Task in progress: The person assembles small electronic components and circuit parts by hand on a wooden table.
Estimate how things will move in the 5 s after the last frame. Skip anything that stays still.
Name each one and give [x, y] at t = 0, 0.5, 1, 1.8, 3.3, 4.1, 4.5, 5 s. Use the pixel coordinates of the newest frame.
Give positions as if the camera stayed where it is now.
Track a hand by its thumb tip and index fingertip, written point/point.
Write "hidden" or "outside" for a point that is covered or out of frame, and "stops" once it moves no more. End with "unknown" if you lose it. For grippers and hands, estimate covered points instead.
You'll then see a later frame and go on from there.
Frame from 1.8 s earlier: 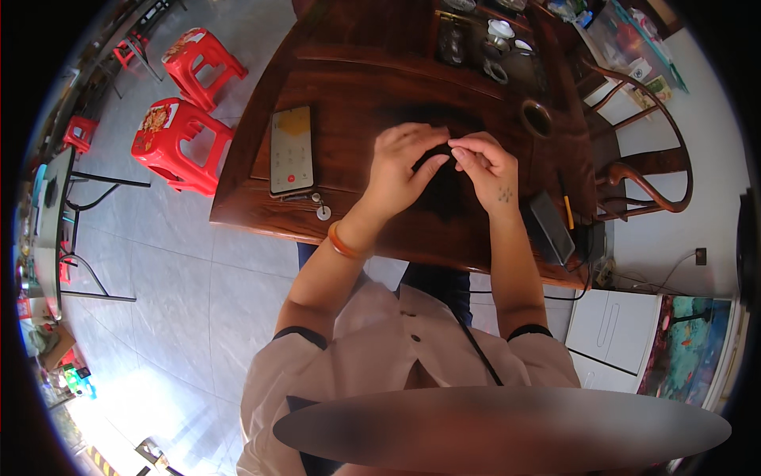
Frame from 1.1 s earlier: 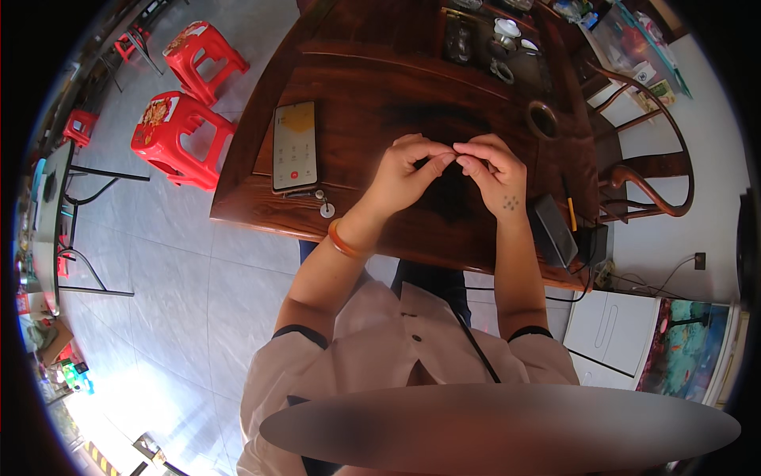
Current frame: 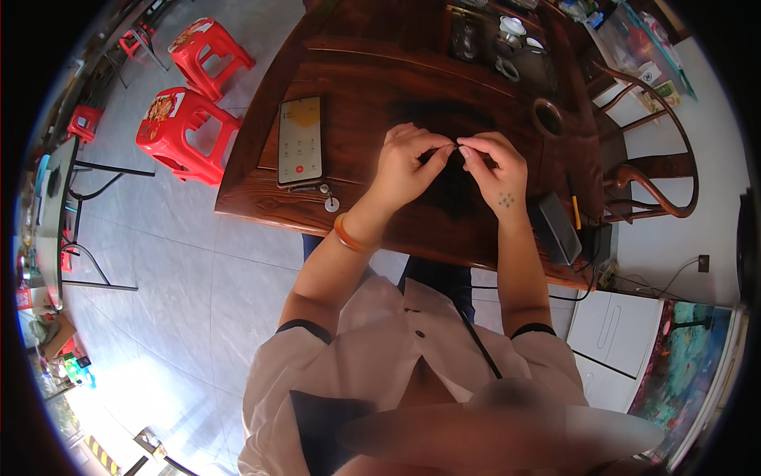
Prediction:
left hand: [449, 150]/[447, 148] [444, 151]/[445, 148] [451, 157]/[455, 154] [449, 158]/[454, 156] [447, 154]/[446, 153] [448, 154]/[451, 150] [434, 151]/[435, 149] [426, 135]/[425, 133]
right hand: [464, 150]/[463, 139] [462, 153]/[462, 145] [469, 152]/[464, 149] [458, 160]/[469, 157] [478, 148]/[478, 144] [465, 151]/[463, 142] [477, 142]/[475, 135] [482, 142]/[482, 140]

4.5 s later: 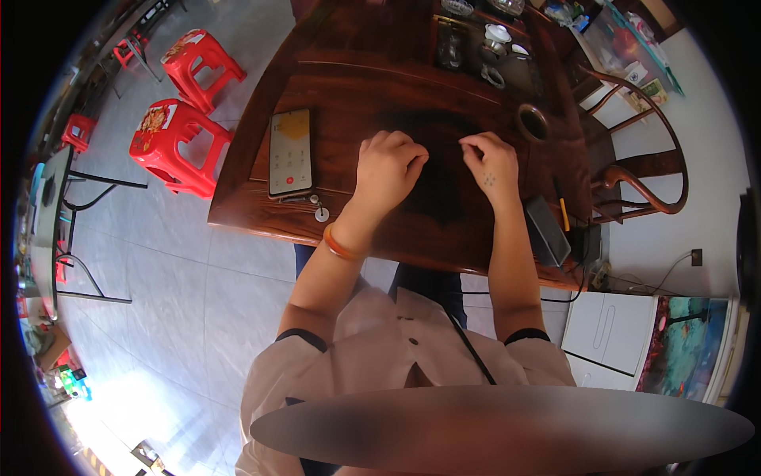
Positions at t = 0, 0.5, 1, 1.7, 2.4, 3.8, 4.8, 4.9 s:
left hand: [421, 159]/[422, 156] [413, 143]/[412, 141] [420, 147]/[425, 139] [426, 151]/[432, 126] [429, 153]/[432, 148] [436, 159]/[441, 157] stops
right hand: [463, 148]/[461, 142] [468, 149]/[469, 147] [471, 142]/[472, 138] [470, 135]/[474, 129] [442, 173]/[436, 129] [459, 149]/[461, 134] [453, 158]/[452, 146] [452, 160]/[450, 148]

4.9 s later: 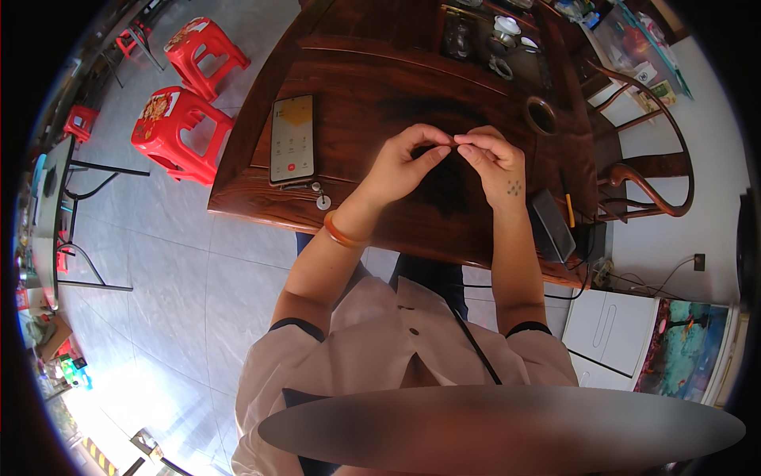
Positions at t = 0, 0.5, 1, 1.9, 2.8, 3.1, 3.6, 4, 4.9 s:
right hand: [458, 150]/[457, 138] [456, 152]/[458, 136] [456, 147]/[457, 137] [459, 147]/[454, 138] [450, 160]/[459, 154] [449, 155]/[453, 151] [456, 146]/[455, 134] [461, 146]/[463, 139] [453, 150]/[456, 141]

